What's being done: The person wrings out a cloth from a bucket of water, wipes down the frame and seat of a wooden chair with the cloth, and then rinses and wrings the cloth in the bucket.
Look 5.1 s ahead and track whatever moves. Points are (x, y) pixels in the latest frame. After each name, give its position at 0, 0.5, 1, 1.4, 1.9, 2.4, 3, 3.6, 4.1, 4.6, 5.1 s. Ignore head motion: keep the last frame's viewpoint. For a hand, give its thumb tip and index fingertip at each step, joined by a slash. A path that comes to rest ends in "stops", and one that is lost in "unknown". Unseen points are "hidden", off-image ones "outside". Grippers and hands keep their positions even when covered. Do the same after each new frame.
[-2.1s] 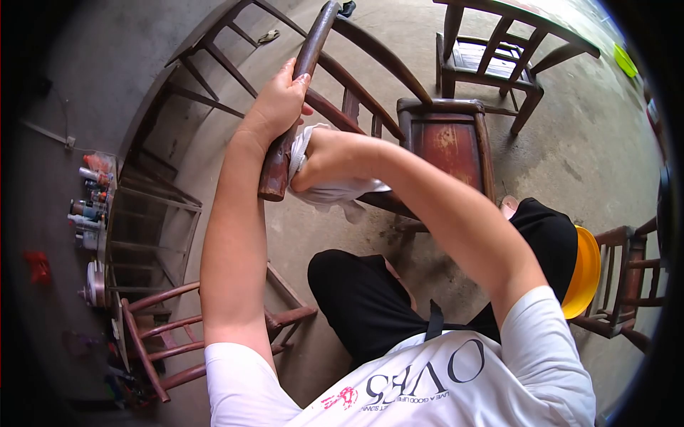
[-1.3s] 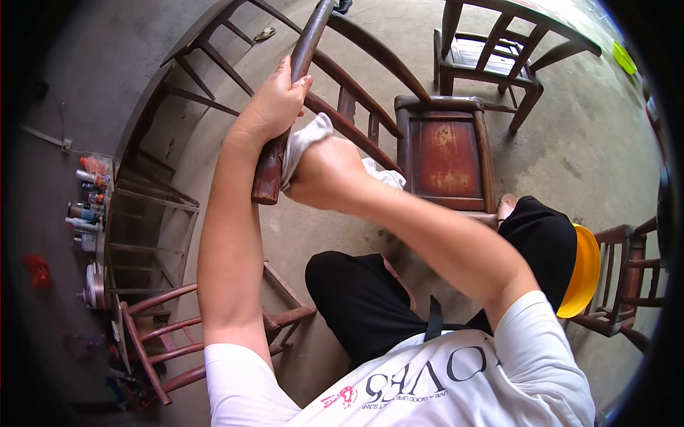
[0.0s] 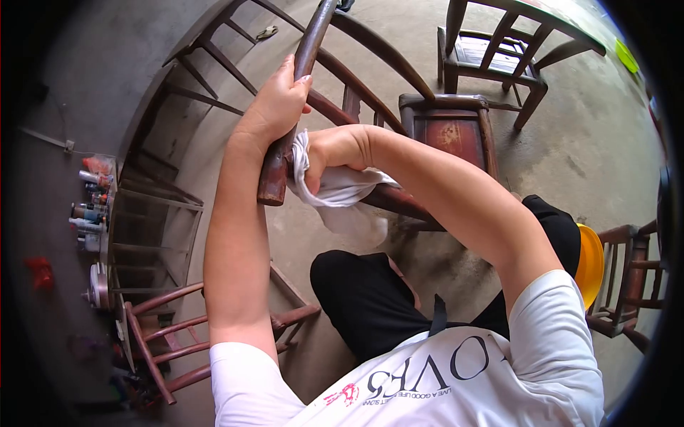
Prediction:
white cloth: (337, 192) (350, 173) (363, 199) (371, 179) (380, 204) (400, 192) (402, 207) (408, 212) (425, 204) (421, 206) (406, 188)
right hand: (310, 194)/(294, 187) (322, 189)/(330, 172) (352, 205)/(337, 201) (343, 197)/(353, 180) (367, 213)/(354, 203) (373, 200)/(382, 194) (393, 226)/(383, 209) (403, 229)/(389, 210) (402, 210)/(409, 204) (412, 229)/(415, 215) (382, 213)/(387, 194)

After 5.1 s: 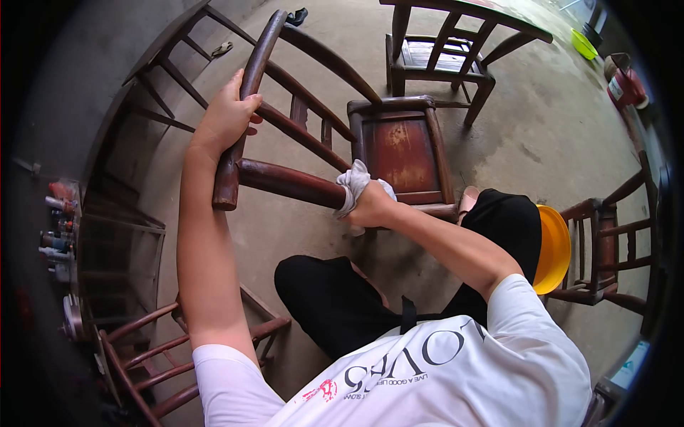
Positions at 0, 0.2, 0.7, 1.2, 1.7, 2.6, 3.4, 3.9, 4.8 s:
white cloth: (355, 187) (312, 192) (283, 178) (352, 203) (468, 129) (525, 259) (530, 257) (519, 259) (524, 260)
left hand: (261, 96)/(246, 73) (260, 96)/(247, 73) (261, 98)/(246, 74) (260, 102)/(242, 75) (260, 98)/(247, 71) (251, 97)/(245, 73) (255, 95)/(246, 74) (467, 96)/(459, 71) (539, 230)/(535, 233)
right hand: (334, 213)/(337, 194) (301, 211)/(295, 189) (284, 208)/(276, 195) (343, 218)/(334, 207) (516, 114)/(459, 96) (512, 270)/(521, 259) (541, 240)/(535, 239) (529, 257)/(529, 251) (521, 249)/(521, 243)

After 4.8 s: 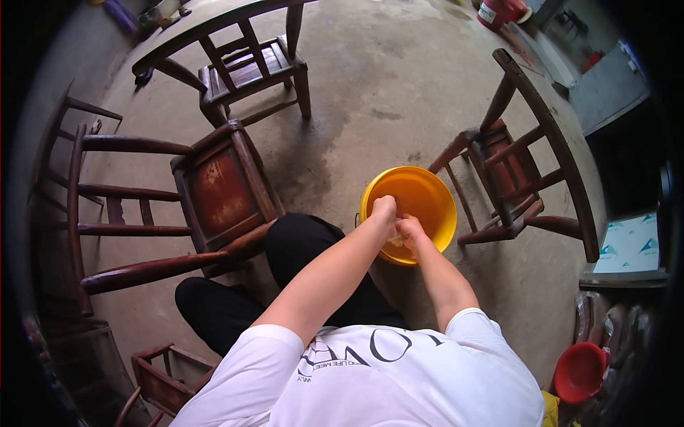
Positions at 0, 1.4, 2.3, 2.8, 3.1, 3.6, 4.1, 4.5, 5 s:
white cloth: (395, 233) (399, 222) (407, 215) (396, 211) (407, 210) (412, 210) (413, 206) (399, 228) (408, 218)
left hand: (391, 200)/(392, 203) (385, 199)/(384, 199) (401, 190)/(410, 197) (398, 198)/(401, 202) (399, 189)/(409, 191) (387, 185)/(397, 190) (387, 182)/(388, 181) (392, 185)/(405, 195) (402, 193)/(410, 204)
right hand: (393, 221)/(392, 213) (405, 220)/(409, 220) (411, 188)/(410, 198) (406, 227)/(395, 216) (430, 200)/(419, 205) (445, 196)/(439, 189) (440, 189)/(438, 183) (397, 183)/(399, 194) (417, 182)/(417, 195)

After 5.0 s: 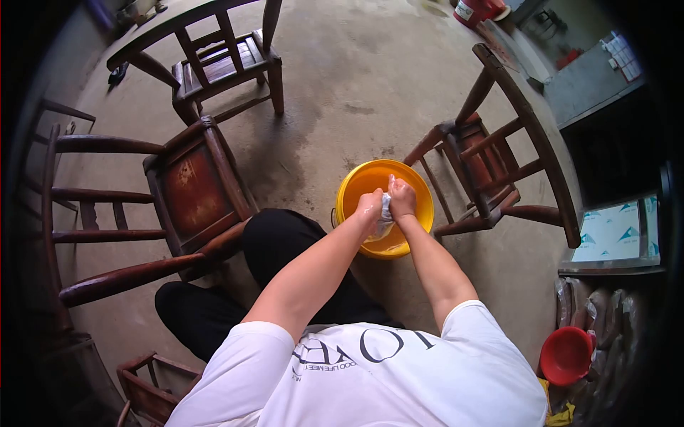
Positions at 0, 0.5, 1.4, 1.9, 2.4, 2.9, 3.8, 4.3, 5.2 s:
white cloth: (385, 211) (372, 227) (384, 209) (373, 220) (385, 199) (389, 195) (396, 202) (391, 195) (204, 154)
left hand: (379, 186)/(387, 197) (357, 180)/(361, 188) (375, 185)/(385, 193) (363, 185)/(364, 192) (370, 179)/(379, 187) (408, 197)/(397, 195) (401, 216)/(394, 207) (387, 201)/(377, 195) (193, 150)/(199, 140)
right hand: (393, 175)/(394, 188) (375, 225)/(376, 215) (388, 186)/(390, 198) (376, 226)/(373, 216) (398, 197)/(387, 186) (403, 177)/(386, 173) (399, 168)/(395, 175) (402, 176)/(398, 182) (204, 162)/(210, 153)

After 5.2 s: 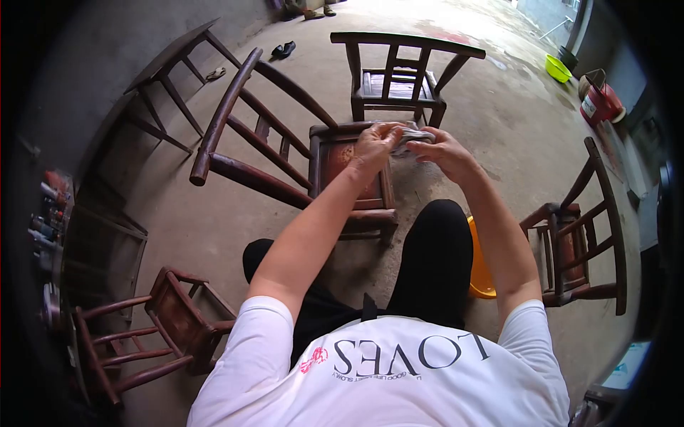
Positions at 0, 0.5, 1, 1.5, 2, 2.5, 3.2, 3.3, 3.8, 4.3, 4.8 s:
white cloth: (409, 138) (344, 170) (338, 163) (346, 179) (355, 166) (326, 186) (328, 188) (326, 189) (353, 208) (355, 213) (381, 217)
left hand: (403, 130)/(405, 127) (332, 148)/(331, 149) (323, 149)/(329, 145) (338, 157)/(337, 139) (297, 172)/(296, 159) (195, 184)/(184, 173) (246, 155)/(235, 157) stops
right hand: (413, 141)/(412, 139) (356, 162)/(353, 160) (355, 151)/(353, 145) (353, 163)/(349, 162) (354, 157)/(347, 155) (324, 207)/(311, 206) (322, 208)/(314, 210) (319, 207)/(309, 209) (355, 210)/(348, 210) (350, 230)/(346, 212) (367, 239)/(368, 215)

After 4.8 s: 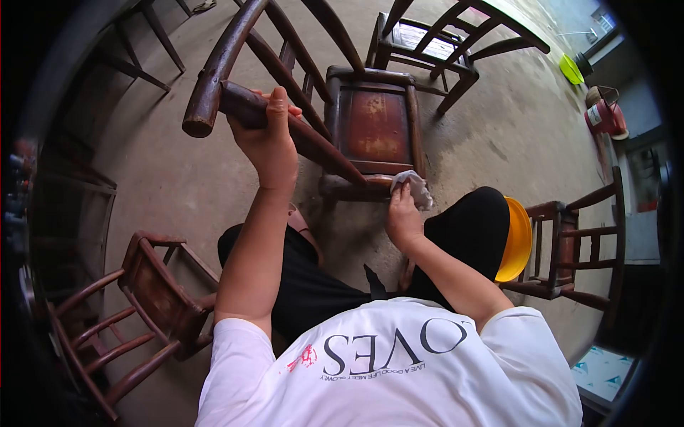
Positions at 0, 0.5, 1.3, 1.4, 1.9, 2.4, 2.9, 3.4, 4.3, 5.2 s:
white cloth: (413, 188) (381, 192) (345, 221) (343, 224) (334, 181) (321, 155) (327, 172) (332, 186) stops
left hand: (280, 90)/(258, 94) (238, 133)/(259, 128) (338, 198)/(359, 201) (332, 201)/(352, 203) (330, 180)/(316, 170) (323, 161)/(316, 162) (330, 166)/(330, 169) (337, 175)/(338, 171) (341, 195)/(340, 178) (341, 207)/(344, 196)
right hand: (393, 210)/(398, 183) (382, 220)/(374, 198) (354, 232)/(343, 204) (355, 236)/(342, 211) (406, 151)/(428, 140) (402, 155)/(427, 144) (401, 156)/(427, 145) unknown

